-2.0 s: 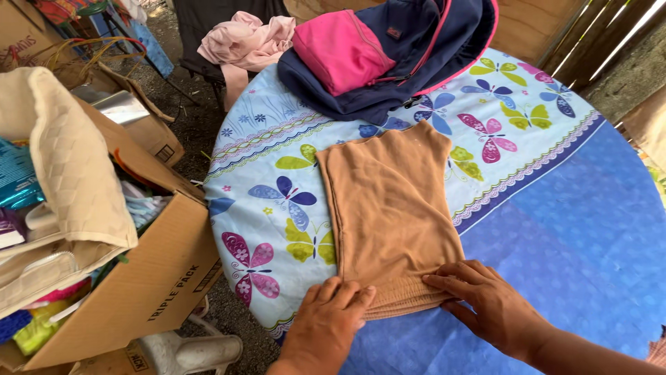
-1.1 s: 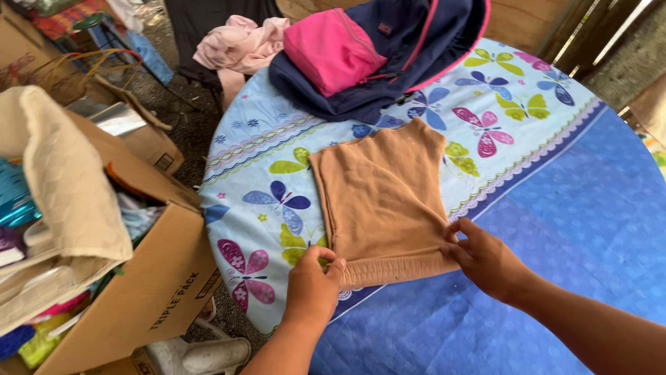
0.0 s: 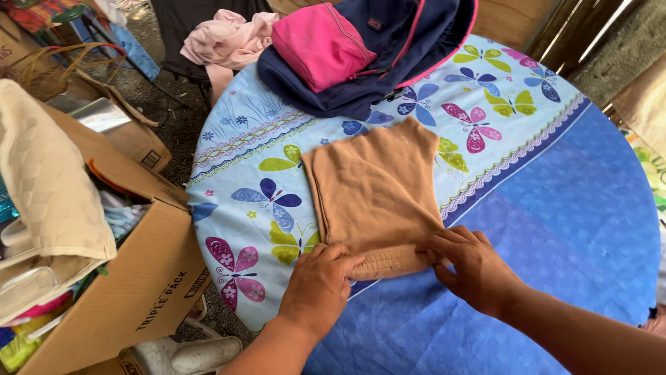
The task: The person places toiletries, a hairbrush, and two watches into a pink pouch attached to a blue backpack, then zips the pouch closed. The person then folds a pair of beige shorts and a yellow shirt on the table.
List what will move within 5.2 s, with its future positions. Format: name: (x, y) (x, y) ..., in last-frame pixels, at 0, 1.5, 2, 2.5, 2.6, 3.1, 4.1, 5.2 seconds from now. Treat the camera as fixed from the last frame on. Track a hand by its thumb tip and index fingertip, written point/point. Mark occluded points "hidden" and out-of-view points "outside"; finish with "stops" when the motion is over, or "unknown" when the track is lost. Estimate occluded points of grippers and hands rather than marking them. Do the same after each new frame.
beige shorts: (375, 200) (384, 200) (393, 207) (383, 207) (385, 206) (376, 205) (370, 204) (374, 209)
left hand: (346, 282)/(359, 261) (354, 268)/(361, 243) (362, 240)/(367, 221) (398, 254)/(392, 234) (398, 252)/(392, 234) (401, 249)/(395, 233) (355, 253)/(359, 218) (338, 222)/(325, 215)
right hand: (436, 272)/(418, 252) (447, 266)/(437, 234) (467, 244)/(467, 257) (444, 179)/(452, 185) (442, 174)/(451, 178) (409, 213)/(401, 209) (418, 231)/(412, 213) (423, 202)/(422, 190)

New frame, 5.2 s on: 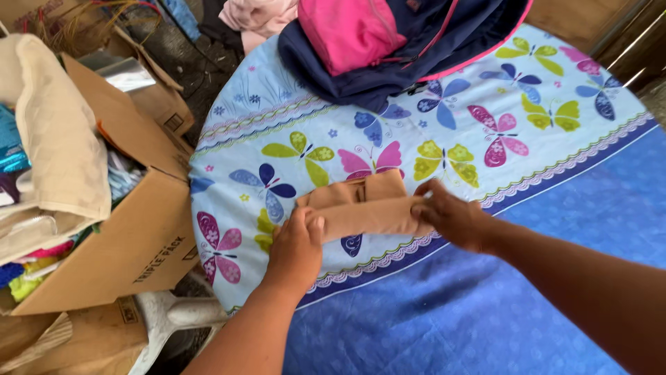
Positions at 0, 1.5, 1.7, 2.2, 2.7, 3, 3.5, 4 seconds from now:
beige shorts: (362, 210) (306, 128) (281, 80) (291, 113) (290, 100) (286, 84) stops
left hand: (320, 219)/(310, 208) (273, 122)/(287, 116) (264, 89)/(279, 95) (265, 101)/(255, 99) (255, 87)/(238, 82) (276, 82)/(255, 66) (287, 96)/(261, 76) (338, 173)/(331, 162)
right hand: (415, 211)/(419, 197) (301, 131)/(300, 135) (275, 118)/(279, 81) (314, 137)/(298, 95) (308, 122)/(300, 93) (307, 122)/(292, 90) (304, 121)/(305, 79) (355, 180)/(364, 159)

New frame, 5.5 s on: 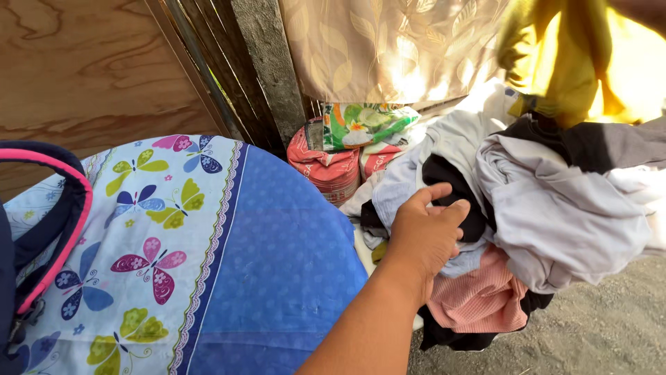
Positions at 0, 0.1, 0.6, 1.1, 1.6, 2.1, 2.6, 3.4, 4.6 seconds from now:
yellow shirt: (578, 63) (537, 62) (240, 269) (151, 374) (154, 334) outside outside outside outside
left hand: (470, 202)/(450, 186) (470, 188)/(432, 163) (313, 241)/(276, 187) outside outside outside outside outside outside
right hand: (551, 44)/(546, 52) outside (330, 197)/(315, 202) outside/(168, 362) (289, 173)/(283, 175) (299, 187)/(298, 181) (352, 270)/(342, 263) (258, 257)/(266, 233) (260, 288)/(246, 292)

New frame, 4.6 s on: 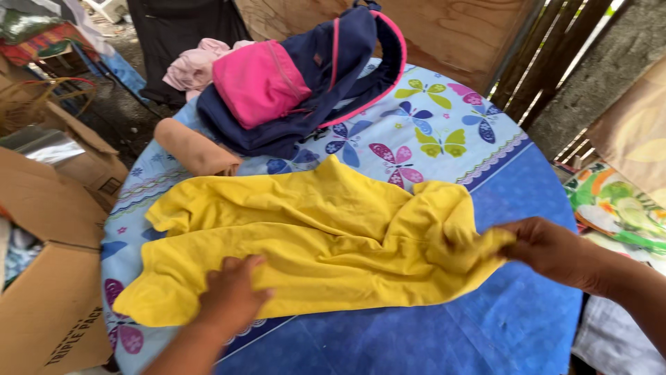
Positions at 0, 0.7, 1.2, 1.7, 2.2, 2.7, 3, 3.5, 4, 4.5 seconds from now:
yellow shirt: (317, 242) (286, 235) (321, 222) (316, 226) (334, 255) (328, 286) (324, 257) (323, 253) (327, 255) (335, 266)
left hand: (276, 295)/(269, 261) (363, 182)/(367, 181) (280, 245)/(286, 229) (217, 260)/(214, 213) (170, 367)/(177, 330) outside/(165, 369) (135, 318)/(132, 302) (164, 328)/(151, 293) (145, 332)/(134, 306) (142, 346)/(136, 306)
right hand: (489, 252)/(467, 244) (480, 188)/(471, 170) (512, 205)/(497, 185) (402, 247)/(403, 222) (503, 329)/(497, 319) (511, 268)/(493, 257) (488, 192)/(486, 188) (489, 254)/(501, 249) (498, 252)/(499, 250) (512, 255)/(522, 259)

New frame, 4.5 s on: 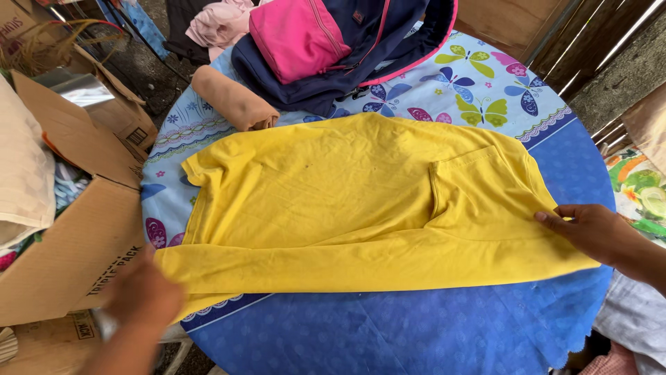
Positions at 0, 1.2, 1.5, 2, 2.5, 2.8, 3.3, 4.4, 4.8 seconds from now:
yellow shirt: (364, 214) (378, 178) (380, 196) (369, 200) (375, 219) (364, 212) (337, 207) (344, 204) (370, 201)
left hand: (173, 275)/(167, 237) (393, 220)/(399, 212) (368, 213)/(366, 185) (350, 265)/(346, 245) (326, 284)/(324, 268) (219, 254)/(191, 233) (408, 179)/(406, 195) (398, 158)/(383, 155) (390, 263)/(372, 231)
right hand: (538, 219)/(546, 225) (546, 164)/(523, 158) (525, 172)/(527, 160) (548, 201)/(536, 198) (577, 224)/(568, 208) (500, 176)/(513, 149) (479, 195)/(472, 171) (510, 123)/(512, 115) (550, 217)/(550, 215)

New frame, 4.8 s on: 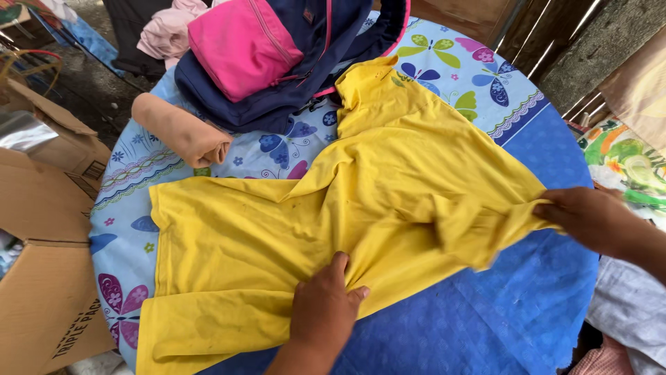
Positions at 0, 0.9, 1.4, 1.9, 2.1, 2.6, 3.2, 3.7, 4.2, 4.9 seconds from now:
yellow shirt: (338, 224) (348, 226) (346, 227) (357, 238) (343, 244) (328, 234) (299, 243) (310, 241) (311, 250) (332, 229)
left hand: (366, 293)/(343, 259) (432, 261)/(411, 240) (413, 230)/(400, 232) (354, 299)/(339, 273) (227, 306)/(203, 288) (178, 358)/(174, 351) (153, 315)/(142, 299) (161, 338)/(168, 296) (140, 307)/(140, 278) (396, 215)/(390, 229)
right hand: (533, 214)/(533, 210) (487, 233)/(496, 219) (528, 219)/(538, 197) (487, 239)/(491, 215) (373, 300)/(363, 279) (245, 291)/(243, 288) (274, 295)/(274, 264) (273, 299)/(262, 253) (335, 296)/(335, 246) (508, 208)/(525, 183)

